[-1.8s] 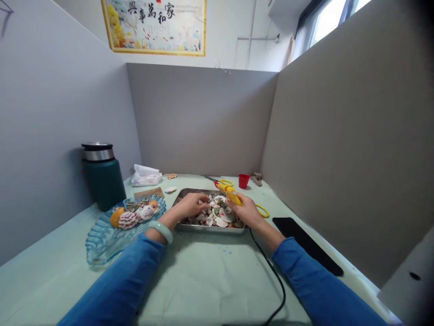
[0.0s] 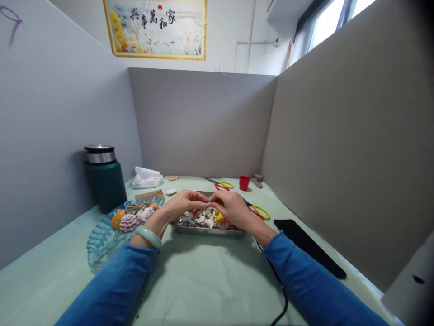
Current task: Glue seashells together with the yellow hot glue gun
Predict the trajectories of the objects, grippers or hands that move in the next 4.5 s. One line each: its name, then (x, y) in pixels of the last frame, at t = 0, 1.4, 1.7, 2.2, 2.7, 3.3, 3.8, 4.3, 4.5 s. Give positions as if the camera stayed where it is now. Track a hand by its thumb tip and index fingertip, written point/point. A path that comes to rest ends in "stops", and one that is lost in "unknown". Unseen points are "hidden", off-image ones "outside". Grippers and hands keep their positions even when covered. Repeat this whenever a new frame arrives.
small thin shell piece: (209, 200) (213, 201) (215, 197) hidden hidden hidden hidden (217, 196) (217, 196)
left hand: (208, 205)/(209, 204) (213, 203)/(212, 204) (214, 199)/(216, 200) (211, 200)/(221, 196) (211, 205)/(223, 193) (209, 201)/(218, 195) (214, 202)/(220, 197) (217, 198)/(217, 195) (217, 198)/(216, 198)
right hand: (211, 204)/(211, 204) (213, 207)/(210, 197) (218, 202)/(215, 198) (219, 201)/(215, 201) (218, 201)/(217, 204) (219, 199)/(217, 194) (222, 199)/(215, 196) (222, 198)/(219, 197) (222, 198)/(218, 198)

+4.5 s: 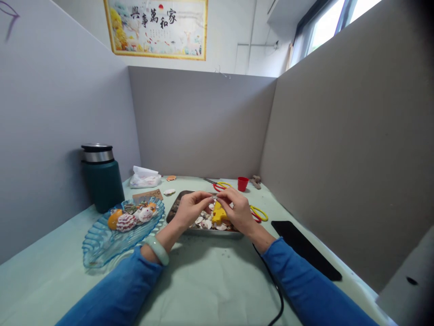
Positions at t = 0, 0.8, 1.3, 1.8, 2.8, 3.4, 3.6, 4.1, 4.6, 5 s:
yellow hot glue gun: (219, 213) (226, 188) (226, 193) (223, 196) stops
small thin shell piece: (215, 197) (201, 194) stops
left hand: (215, 199)/(215, 199) (202, 193)/(200, 194) (200, 192)/(200, 196) (198, 191)/(196, 195) (201, 192)/(199, 197) stops
right hand: (220, 199)/(217, 198) (229, 194)/(228, 194) (221, 200)/(223, 211) (218, 205)/(229, 218) (217, 207)/(226, 216) (218, 209)/(223, 212) (218, 209)/(221, 211) (218, 208)/(221, 212) (217, 209)/(220, 210) (217, 207)/(222, 213)

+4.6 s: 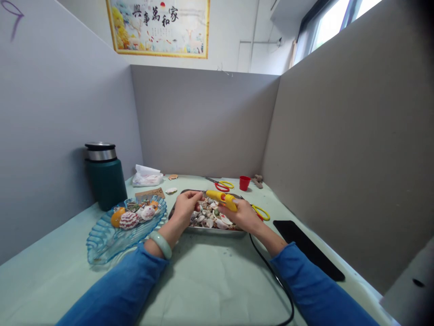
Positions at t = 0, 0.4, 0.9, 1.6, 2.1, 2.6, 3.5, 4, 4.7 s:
yellow hot glue gun: (223, 198) (224, 197) (226, 194) (228, 191) (229, 191) (228, 191) (227, 192) (228, 191) (236, 186)
right hand: (219, 208)/(221, 209) (219, 206)/(224, 211) (221, 202)/(228, 213) (225, 197)/(220, 203) (225, 198)/(220, 204) (224, 199)/(220, 206) (231, 190)/(229, 204) (233, 189)/(234, 205) (235, 190)/(227, 198)

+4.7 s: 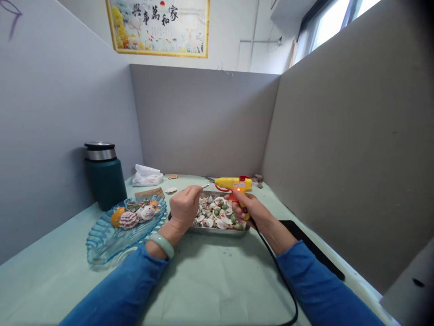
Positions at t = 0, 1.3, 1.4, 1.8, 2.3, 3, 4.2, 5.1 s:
small thin shell piece: (205, 187) (205, 186) (206, 186) (206, 187) (209, 190) (214, 197) (211, 193) (208, 190)
left hand: (199, 191)/(202, 191) (199, 191)/(201, 191) (201, 191)/(201, 191) (198, 193)/(204, 191) (201, 195)/(208, 195) (206, 202)/(212, 203) (208, 197)/(209, 197) (206, 192)/(206, 195)
right hand: (234, 190)/(226, 198) (235, 190)/(226, 200) (235, 190)/(225, 200) (234, 192)/(227, 201) (237, 194)/(231, 204) (241, 200)/(239, 211) (241, 194)/(232, 203) (238, 196)/(231, 205)

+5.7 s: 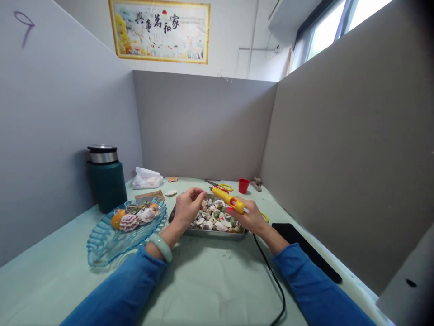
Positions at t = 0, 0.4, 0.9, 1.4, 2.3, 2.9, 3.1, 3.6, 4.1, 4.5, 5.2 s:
yellow hot glue gun: (228, 199) (224, 205) (224, 205) (223, 207) (224, 207) (224, 207) (224, 207) (223, 209) (224, 208) stops
right hand: (228, 211)/(231, 209) (224, 217)/(224, 211) (226, 216)/(222, 208) (230, 218)/(222, 208) (233, 217)/(223, 206) (233, 217)/(224, 207) (233, 217)/(224, 206) (231, 218)/(222, 208) (233, 217)/(223, 207) stops

